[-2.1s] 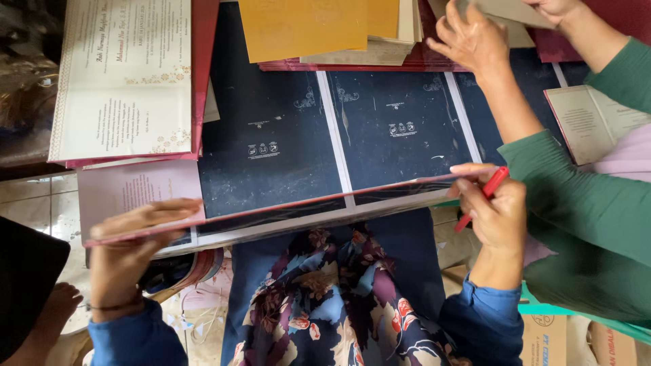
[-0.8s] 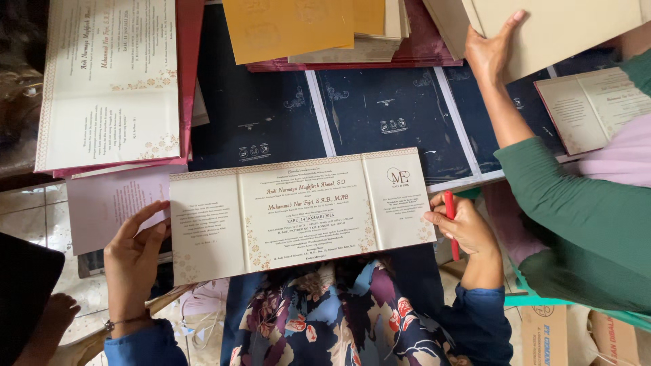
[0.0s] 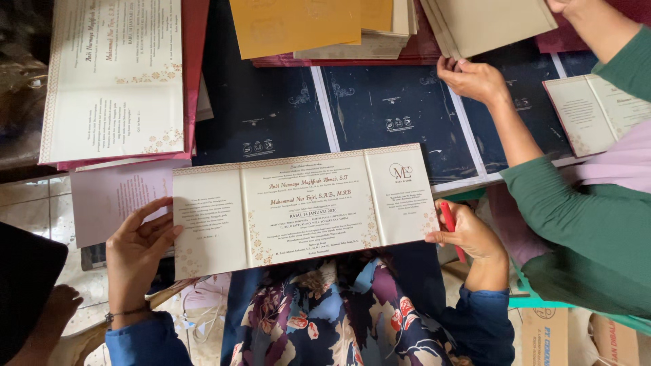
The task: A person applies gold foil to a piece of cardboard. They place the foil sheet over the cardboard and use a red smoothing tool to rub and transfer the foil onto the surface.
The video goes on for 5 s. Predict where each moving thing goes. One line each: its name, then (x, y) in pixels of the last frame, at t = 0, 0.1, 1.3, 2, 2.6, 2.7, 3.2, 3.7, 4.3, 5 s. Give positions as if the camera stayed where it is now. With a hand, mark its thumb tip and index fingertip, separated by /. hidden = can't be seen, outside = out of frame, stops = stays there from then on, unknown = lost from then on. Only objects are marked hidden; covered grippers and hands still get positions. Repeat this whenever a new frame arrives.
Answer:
right hand: (423, 239)/(438, 230) (423, 239)/(431, 227) (423, 229)/(435, 230) (424, 229)/(435, 228) (424, 228)/(445, 230) (424, 227)/(449, 228) (423, 229)/(424, 221) (422, 229)/(426, 223) (422, 229)/(421, 221) (422, 228)/(421, 219)

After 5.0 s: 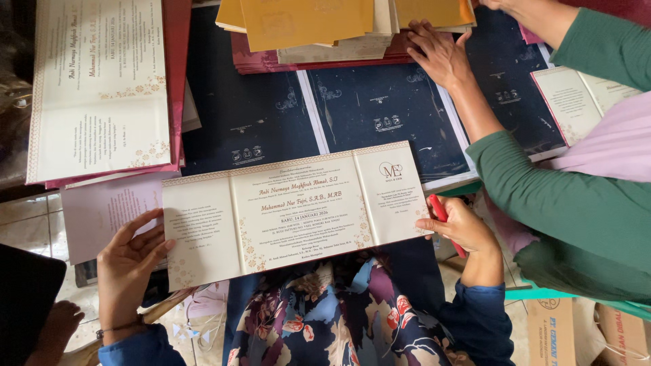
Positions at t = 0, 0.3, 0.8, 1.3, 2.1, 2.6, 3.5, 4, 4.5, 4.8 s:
tri-fold invitation card, cream inside and maroon outside: (298, 212) (298, 212) (297, 212) (298, 212) (298, 213) (298, 213) (313, 207) (334, 199) (333, 188) (338, 158)
red smoothing tool: (448, 226) (447, 226) (447, 226) (447, 225) (447, 225) (447, 225) (462, 222) (492, 214) (493, 194) (499, 144)
left hand: (172, 245)/(159, 213) (172, 245)/(158, 213) (172, 245)/(158, 213) (171, 245)/(157, 213) (171, 243)/(158, 213) (171, 245)/(157, 213) (192, 237)/(176, 208) (205, 230)/(195, 204) (201, 223)/(193, 200) (226, 201)/(218, 179)
right hand: (415, 225)/(413, 216) (415, 224)/(415, 217) (415, 225)/(413, 215) (415, 225)/(419, 221) (416, 223)/(433, 222) (416, 222)/(439, 222) (436, 211)/(433, 207) (473, 195)/(473, 194) (469, 176)/(472, 171) (495, 126)/(487, 134)

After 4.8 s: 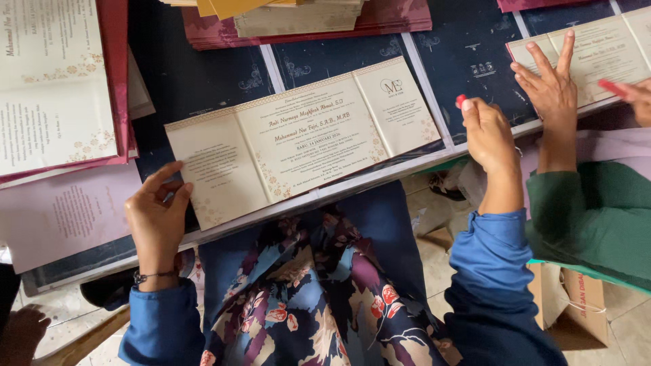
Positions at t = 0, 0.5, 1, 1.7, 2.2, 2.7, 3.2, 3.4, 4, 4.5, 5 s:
tri-fold invitation card, cream inside and maroon outside: (307, 139) (308, 140) (310, 135) (307, 124) (317, 136) (315, 138) (315, 134) (317, 139) (311, 139) stops
red smoothing tool: (472, 118) (423, 126) (408, 101) (417, 107) (452, 140) (406, 80) (426, 134) (395, 82) (352, 98) (343, 153) (315, 179)
left hand: (187, 192)/(176, 168) (244, 172)/(197, 133) (246, 173)/(199, 132) (246, 170)/(191, 131) (248, 181)/(195, 127) (245, 180)/(195, 127) (246, 177)/(194, 126) stops
right hand: (468, 99)/(460, 107) (396, 126)/(382, 120) (383, 100)/(370, 98) (391, 111)/(378, 107) (422, 145)/(409, 139) (381, 77)/(370, 74) (406, 135)/(386, 126) (371, 79)/(357, 75) (324, 96)/(310, 95) (320, 158)/(299, 160) (296, 186)/(271, 188)

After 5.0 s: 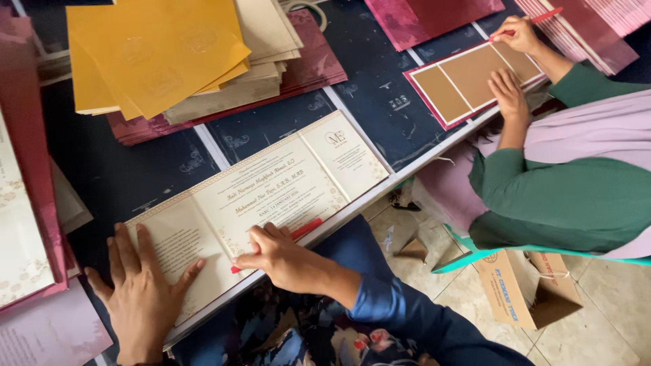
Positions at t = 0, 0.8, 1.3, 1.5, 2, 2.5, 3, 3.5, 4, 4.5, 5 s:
tri-fold invitation card, cream inside and maroon outside: (262, 208) (274, 200) (267, 201) (266, 202) (274, 202) stops
red smoothing tool: (278, 245) (251, 221) (235, 265) (194, 198) (196, 222) (340, 126) (179, 238) (390, 187) (320, 218) (357, 206) (385, 164)
left hand: (204, 266)/(137, 227) (207, 307)/(153, 257) (200, 314)/(129, 264) (203, 313)/(127, 267) (206, 311)/(137, 258) (196, 308)/(155, 260) (139, 286)/(126, 254) (207, 262)/(161, 235) (211, 264)/(161, 235) stops
right hand: (261, 258)/(236, 267) (219, 230)/(233, 224) (214, 287)/(201, 297) (168, 212)/(162, 216) (168, 237)/(155, 245) (338, 129)/(316, 115) (165, 251)/(156, 255) (389, 188)/(387, 171) (321, 226)/(312, 212) (355, 209)/(346, 186) (381, 166)/(379, 151)

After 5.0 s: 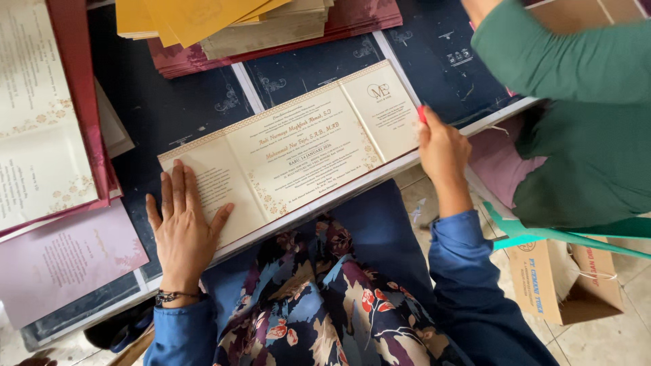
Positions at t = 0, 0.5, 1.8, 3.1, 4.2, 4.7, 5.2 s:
tri-fold invitation card, cream inside and maroon outside: (299, 155) (300, 153) (299, 152) (93, 182) (1, 68) stops
red smoothing tool: (428, 126) (385, 160) (256, 164) (439, 123) (433, 117) (434, 109) (432, 103)
left hand: (234, 206)/(190, 171) (234, 205)/(191, 170) (208, 204)/(171, 177) outside (181, 159)/(178, 146) (217, 150)/(207, 123) (200, 128)/(173, 104)
right hand: (423, 127)/(424, 111) (385, 166)/(381, 146) (260, 162)/(247, 152) (433, 97)/(442, 88) (416, 99)/(413, 83) (410, 96)/(414, 83) (411, 97)/(414, 79)

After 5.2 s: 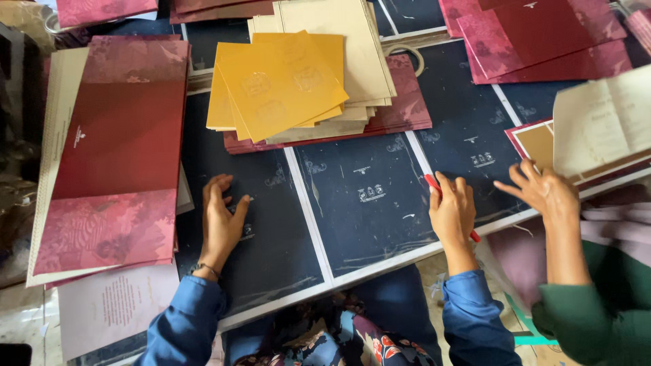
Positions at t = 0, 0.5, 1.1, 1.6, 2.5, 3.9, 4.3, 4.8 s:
bunch of gold foil sheets: (279, 85) (279, 85) (275, 87) (274, 98) (307, 239) (279, 235) stops
stack of beige cardboard pieces: (334, 63) (334, 63) (334, 63) (334, 63) (334, 63) (334, 63) (319, 62) (306, 53)
left hand: (249, 199)/(232, 179) (245, 147)/(227, 133) (213, 121)/(221, 119) (235, 121)/(221, 116) (266, 280)/(241, 234) (284, 140)/(259, 137) (281, 90)/(260, 113) (251, 47)/(240, 64)
right hand: (434, 190)/(438, 176) (397, 140)/(405, 128) (377, 99)/(391, 88) (400, 158)/(408, 140) (341, 245)/(350, 211) (388, 94)/(391, 101) (365, 88)/(371, 97) (384, 36)/(355, 65)

